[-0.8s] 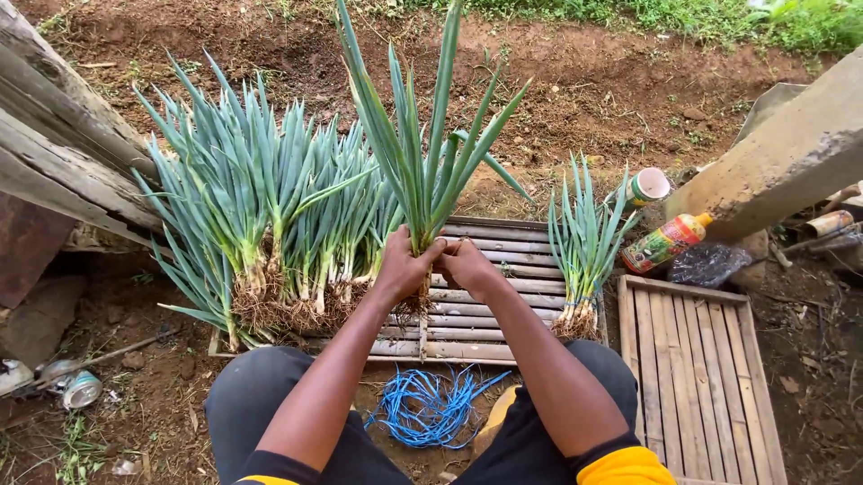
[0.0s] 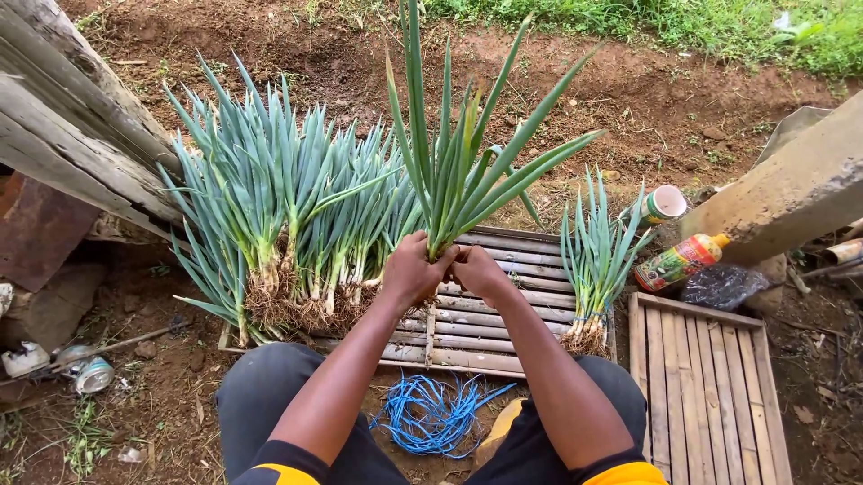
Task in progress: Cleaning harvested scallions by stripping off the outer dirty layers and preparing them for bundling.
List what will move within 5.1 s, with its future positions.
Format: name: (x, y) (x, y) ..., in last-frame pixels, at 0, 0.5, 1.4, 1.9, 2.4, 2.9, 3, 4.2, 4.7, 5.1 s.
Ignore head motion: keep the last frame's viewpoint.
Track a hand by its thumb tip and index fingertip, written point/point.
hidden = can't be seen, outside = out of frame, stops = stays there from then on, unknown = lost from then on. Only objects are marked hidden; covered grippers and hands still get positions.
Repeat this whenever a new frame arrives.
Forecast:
bunch of scallions: (445, 186) (428, 184) (377, 169) (359, 173) (392, 164) (409, 173) (412, 173) (414, 177) (421, 179) (425, 178)
short piece of blue twine: hidden hidden (435, 253) (428, 240) (439, 236) (450, 245) (453, 246) (450, 255) stops
left hand: (461, 252)/(442, 265) (450, 242)/(446, 261) (420, 211)/(422, 243) (418, 189)/(443, 214) (434, 191)/(438, 226) (458, 212)/(455, 234) (459, 217)/(458, 230) (460, 235)/(451, 240) stops
right hand: (444, 250)/(439, 270) (448, 255)/(444, 256) (442, 262)/(434, 256) (423, 279)/(418, 266) (458, 240)/(457, 236) (459, 240)/(459, 239) (456, 238)/(455, 242) (470, 251)/(464, 245) (459, 261)/(455, 254) (461, 265)/(461, 263)

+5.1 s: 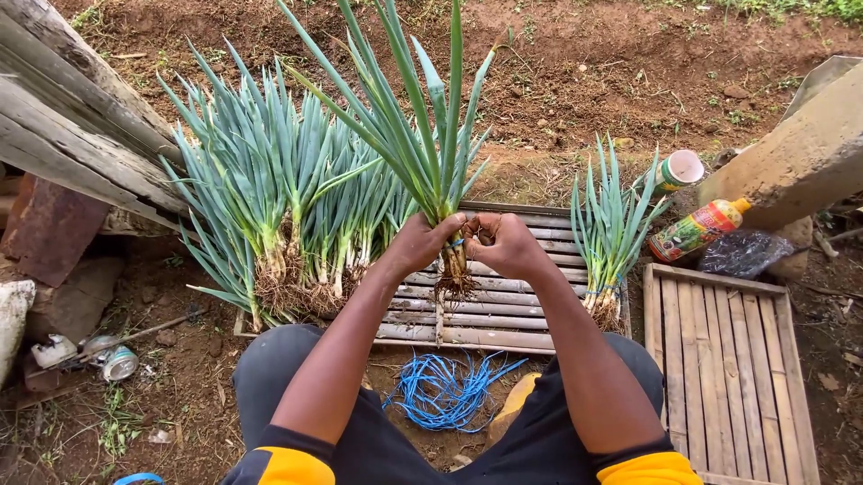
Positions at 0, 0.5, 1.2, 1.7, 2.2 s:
bunch of scallions: (426, 162) (422, 158) (349, 187) (377, 184) (428, 163)
short piece of blue twine: (456, 242) (452, 239) (447, 223) (453, 230) (467, 243)
left hand: (462, 220)/(462, 222) (463, 213)/(454, 229) (434, 199)/(437, 210) (439, 193)/(461, 236) (472, 215)/(462, 251)
right hand: (467, 248)/(467, 247) (482, 226)/(479, 213) (448, 258)/(438, 253) (450, 277)/(448, 262) (483, 248)/(482, 243)

